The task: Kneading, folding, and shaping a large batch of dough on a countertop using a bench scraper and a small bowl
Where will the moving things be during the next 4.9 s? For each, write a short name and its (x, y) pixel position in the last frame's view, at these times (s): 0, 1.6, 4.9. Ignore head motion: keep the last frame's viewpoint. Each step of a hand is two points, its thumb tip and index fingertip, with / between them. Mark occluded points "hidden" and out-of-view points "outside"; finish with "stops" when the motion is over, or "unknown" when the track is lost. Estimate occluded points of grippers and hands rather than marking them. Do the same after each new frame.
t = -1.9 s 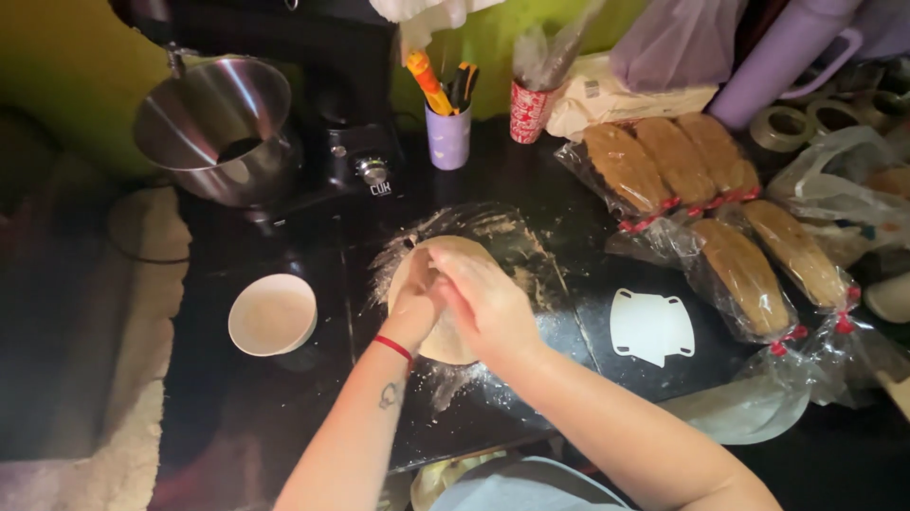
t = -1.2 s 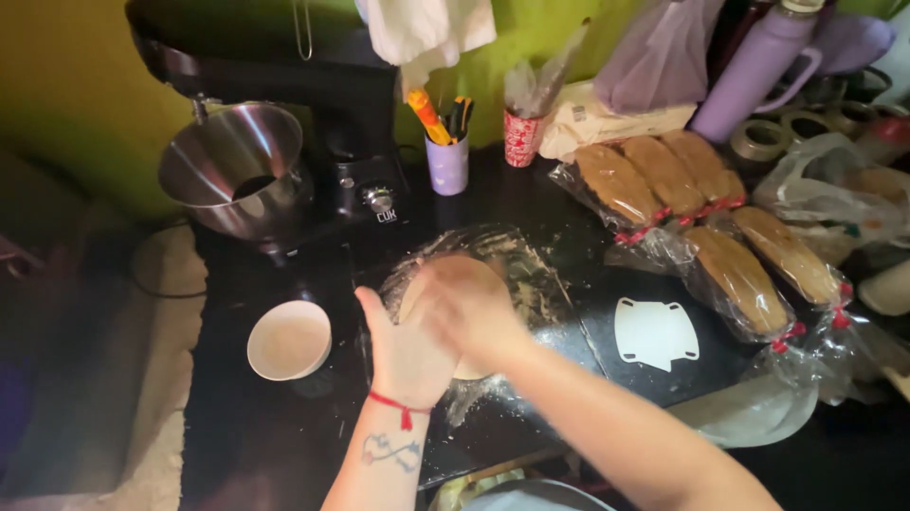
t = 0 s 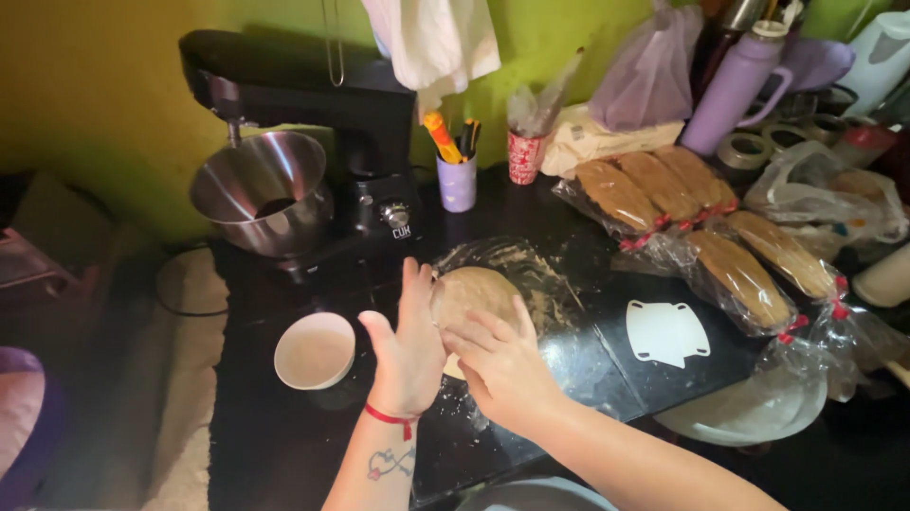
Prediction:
round dough ball: (472, 315) (471, 338) (471, 338)
lilac plastic bag: (644, 75) (644, 75) (476, 248)
left hand: (361, 316)/(411, 262) (414, 365)/(396, 302) (462, 417)/(417, 390)
right hand: (475, 356)/(451, 334) (444, 302)/(442, 281) (416, 171)/(401, 145)

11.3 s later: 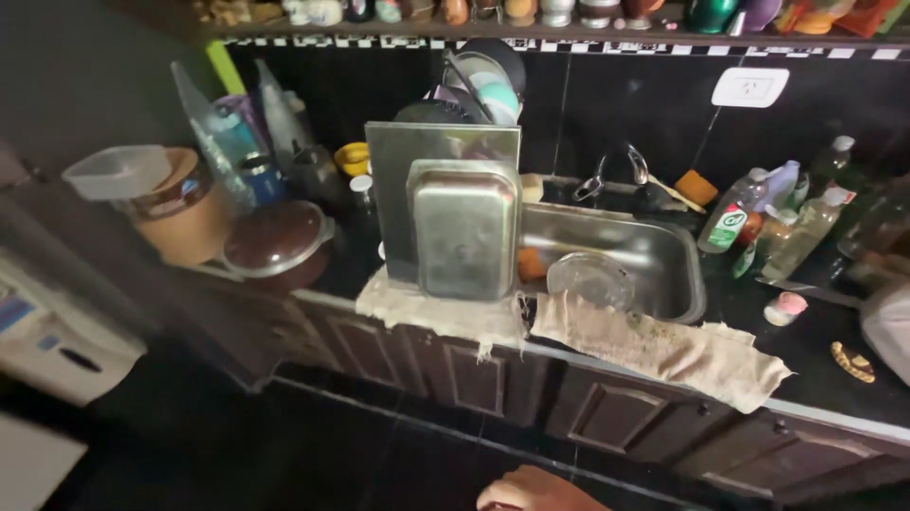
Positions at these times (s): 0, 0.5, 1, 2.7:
dark brown cabinet door: (472, 378) (472, 378) hidden (478, 429)
right hand: (487, 508)/outside (451, 351)/(443, 360) (451, 288)/(445, 295) (465, 490)/(461, 483)

